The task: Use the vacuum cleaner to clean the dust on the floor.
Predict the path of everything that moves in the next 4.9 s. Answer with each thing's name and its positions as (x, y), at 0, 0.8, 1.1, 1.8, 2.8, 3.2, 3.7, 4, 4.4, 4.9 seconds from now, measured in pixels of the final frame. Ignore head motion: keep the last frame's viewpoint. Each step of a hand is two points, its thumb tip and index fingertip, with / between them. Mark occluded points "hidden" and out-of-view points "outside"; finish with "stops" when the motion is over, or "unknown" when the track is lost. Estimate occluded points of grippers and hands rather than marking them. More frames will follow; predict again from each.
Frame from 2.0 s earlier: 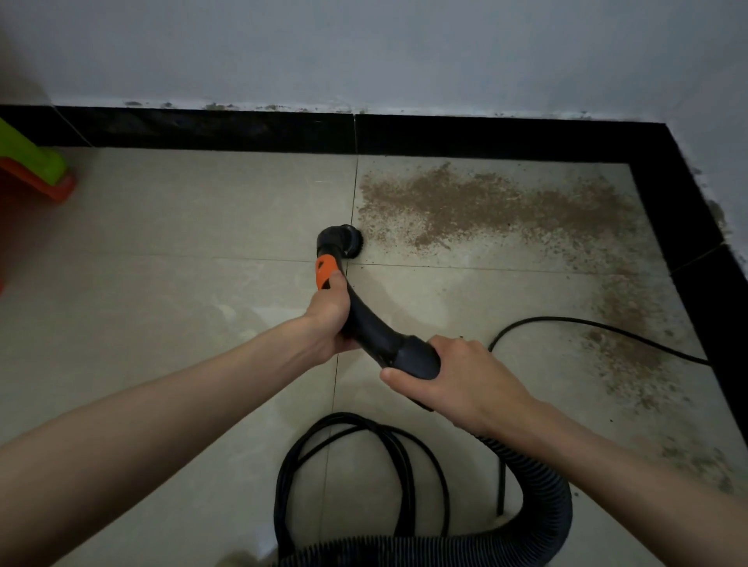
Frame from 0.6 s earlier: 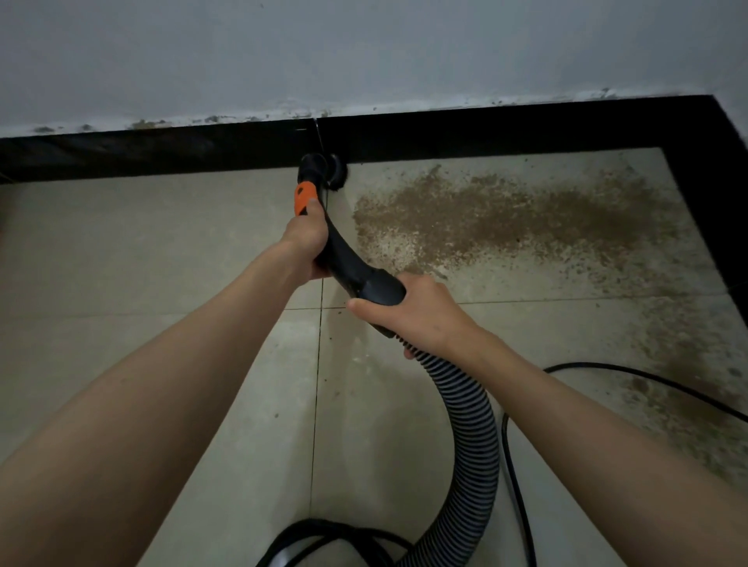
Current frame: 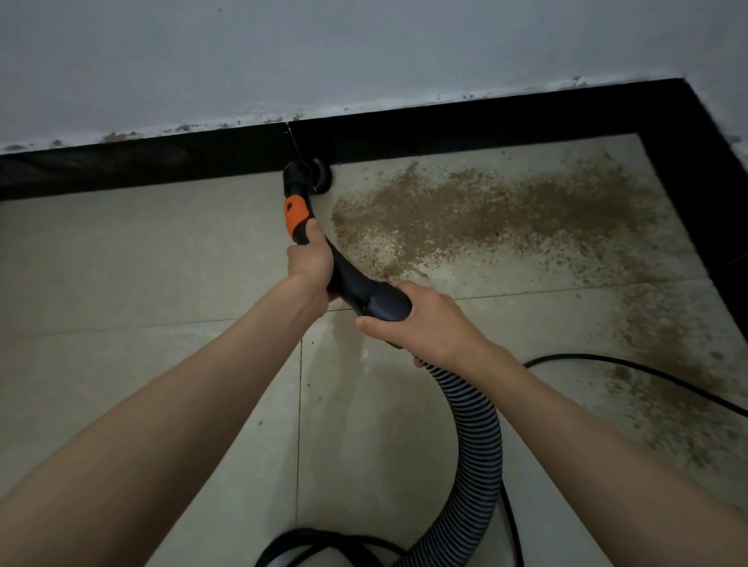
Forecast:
black vacuum hose with orange-trimmed handle and brush nozzle: (351, 282) (432, 276) (464, 276) (466, 272) (328, 315) (351, 318) (379, 315) (414, 312) (458, 308) (491, 299)
left hand: (311, 226)/(315, 248) (409, 216)/(408, 240) (448, 212)/(438, 232) (453, 207)/(448, 233) (294, 252)/(297, 272) (319, 251)/(317, 274) (349, 244)/(343, 266) (393, 237)/(384, 259) (444, 229)/(432, 256) (489, 219)/(462, 241)
right hand: (354, 319)/(380, 311) (436, 320)/(463, 314) (469, 317)/(492, 314) (464, 312)/(491, 313) (324, 359)/(359, 345) (347, 365)/(379, 353) (374, 358)/(406, 351) (418, 351)/(443, 355) (469, 348)/(482, 362) (495, 334)/(507, 353)

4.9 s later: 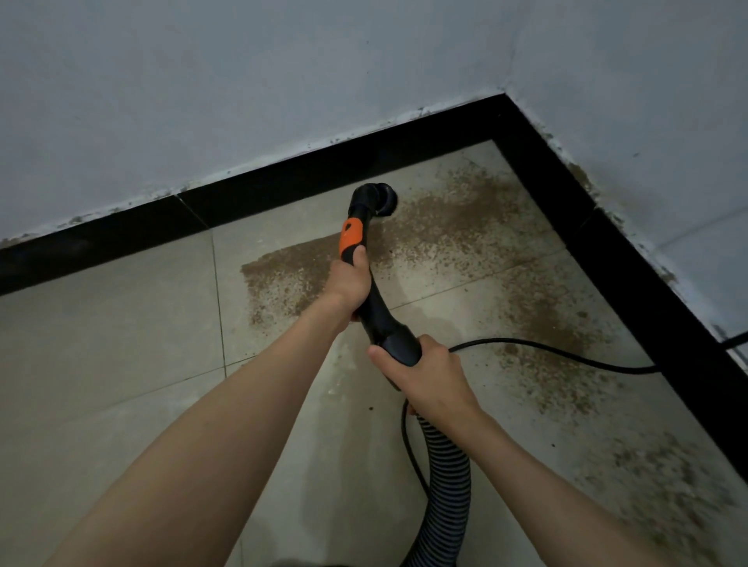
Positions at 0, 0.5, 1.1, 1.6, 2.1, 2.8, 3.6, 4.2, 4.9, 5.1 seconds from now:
black vacuum hose with orange-trimmed handle and brush nozzle: (375, 314) (320, 293) (209, 345) (221, 372) (282, 374) (322, 364) (402, 344) (412, 294) (274, 338) (245, 391)
left hand: (359, 245)/(351, 267) (302, 238)/(311, 263) (173, 294)/(195, 310) (191, 325)/(214, 336) (245, 319)/(270, 336) (288, 306)/(308, 327) (374, 278)/(378, 299) (392, 228)/(392, 253) (238, 284)/(249, 303) (203, 335)/(219, 351)
right hand: (368, 347)/(397, 358) (311, 325)/(350, 349) (184, 383)/(245, 394) (205, 418)/(266, 415) (274, 425)/(325, 413) (320, 417)/(364, 406) (404, 390)/(430, 389) (405, 320)/(428, 335) (267, 373)/(301, 385) (233, 438)/(280, 439)

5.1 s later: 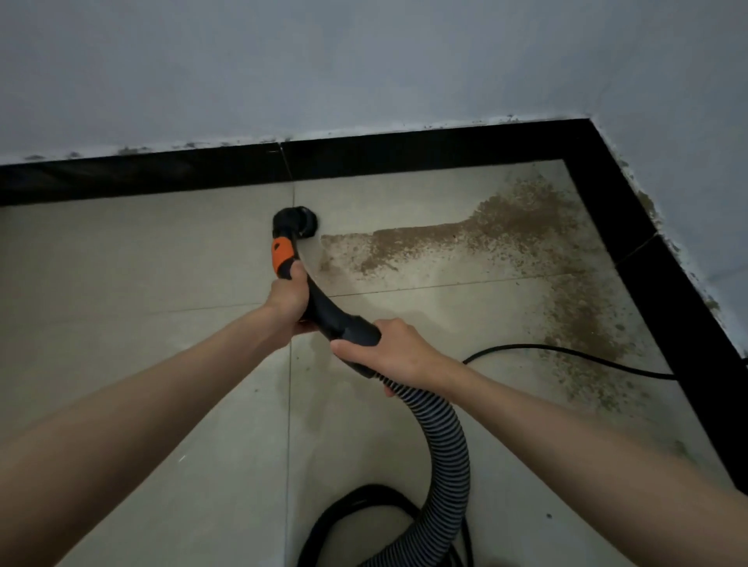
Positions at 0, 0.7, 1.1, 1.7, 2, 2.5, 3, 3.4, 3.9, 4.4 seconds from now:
black vacuum hose with orange-trimmed handle and brush nozzle: (327, 316) (349, 338) (392, 331) (446, 332) (467, 325) (478, 294) (416, 285) (340, 324) (329, 366) (337, 378)
left hand: (297, 263)/(298, 283) (322, 288)/(329, 304) (365, 278)/(369, 299) (425, 274)/(425, 298) (450, 265)/(449, 290) (468, 236)/(456, 259) (398, 230)/(394, 252) (310, 271)/(315, 290) (296, 295)/(305, 316) (308, 328)/(312, 346)
right hand: (328, 342)/(357, 357) (351, 382)/(389, 387) (397, 370)/(428, 379) (457, 373)/(477, 380) (470, 359)/(492, 372) (477, 322)/(494, 341) (420, 311)/(435, 322) (346, 356)/(373, 362) (341, 419)/(376, 420) (327, 406)/(366, 399)

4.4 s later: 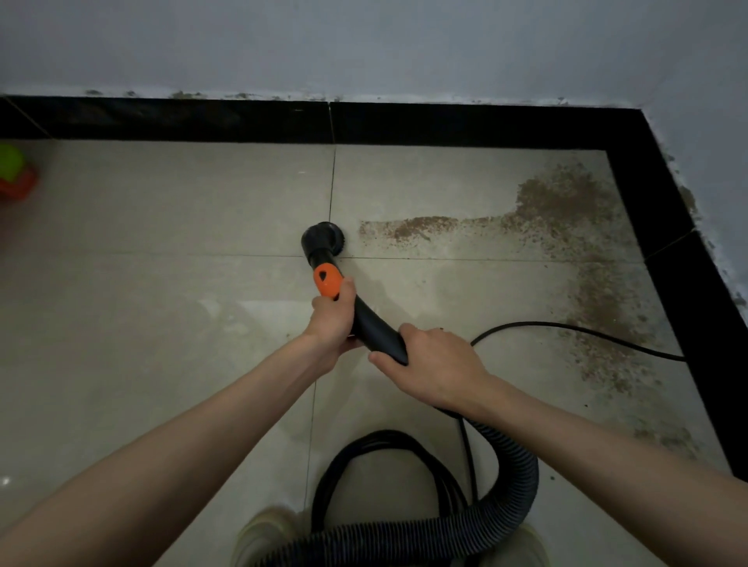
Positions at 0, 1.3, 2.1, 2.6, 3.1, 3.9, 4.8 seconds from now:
black vacuum hose with orange-trimmed handle and brush nozzle: (372, 327) (360, 351) (405, 398) (470, 392) (459, 353) (540, 427) (399, 340)
left hand: (349, 279)/(346, 299) (327, 308)/(333, 325) (370, 353)/(373, 362) (442, 336)/(441, 353) (437, 294)/(437, 313) (533, 356)/(519, 379) (360, 273)/(374, 295)
right hand: (365, 348)/(400, 346) (363, 371)/(389, 373) (416, 420)/(439, 421) (481, 417)/(497, 427) (459, 371)/(482, 388) (538, 442)/(546, 467) (414, 363)/(436, 376)

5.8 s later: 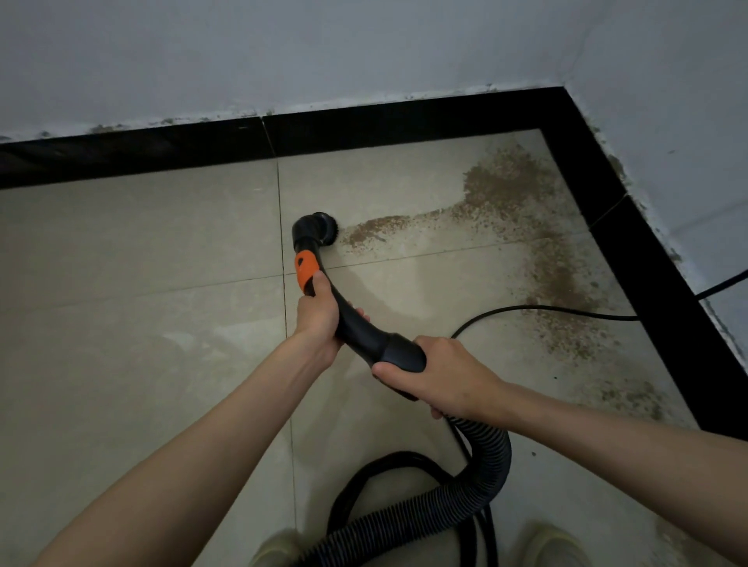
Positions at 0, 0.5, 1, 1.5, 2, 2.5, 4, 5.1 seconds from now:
black vacuum hose with orange-trimmed handle and brush nozzle: (361, 333) (391, 322) (433, 302) (467, 289) (493, 281) (447, 269) (381, 355) (422, 327)
left hand: (321, 274)/(335, 295) (361, 262)/(360, 283) (408, 238)/(401, 261) (446, 226)/(442, 248) (476, 217)/(471, 242) (427, 205)/(423, 228) (341, 293)/(341, 304) (393, 263)/(391, 284)
right hand: (371, 367)/(405, 371) (411, 355)/(435, 366) (459, 332)/(466, 350) (492, 314)/(489, 343) (514, 305)/(512, 335) (462, 292)/(471, 317) (405, 393)/(432, 397) (442, 362)/(466, 379)

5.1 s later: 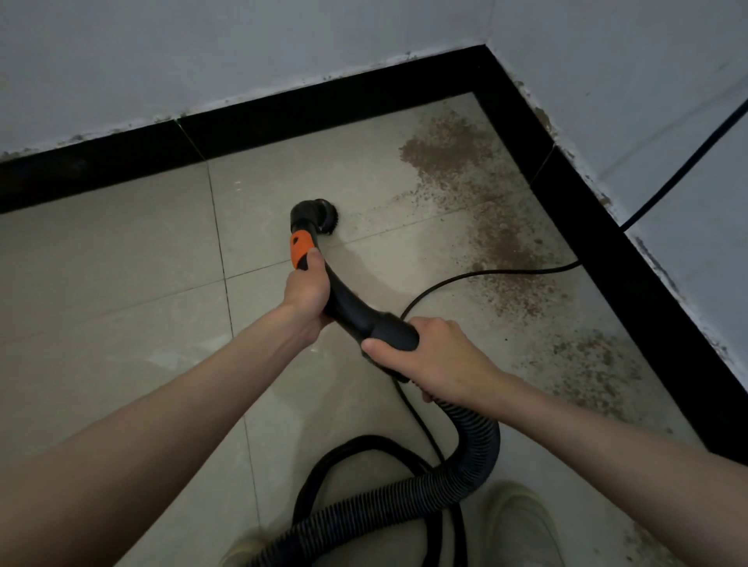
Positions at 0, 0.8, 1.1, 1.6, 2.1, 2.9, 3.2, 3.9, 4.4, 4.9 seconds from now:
black vacuum hose with orange-trimmed handle and brush nozzle: (351, 310) (371, 318) (394, 317) (424, 274) (424, 309) (419, 236) (412, 202) (442, 187) (454, 175) (452, 165)
left hand: (316, 249)/(325, 271) (335, 252)/(340, 272) (360, 246)/(365, 270) (404, 209)/(407, 231) (393, 239)/(398, 262) (399, 177)/(398, 200) (396, 145)/(398, 172) (435, 129)/(439, 152) (452, 114)/(448, 145) (455, 103)/(447, 136)
right hand: (360, 342)/(396, 355) (383, 350)/(419, 361) (407, 348)/(434, 363) (430, 301)/(456, 329) (437, 343)/(459, 361) (423, 258)/(443, 275) (415, 219)/(430, 230) (445, 208)/(455, 220) (458, 191)/(468, 205) (457, 173)/(461, 195)

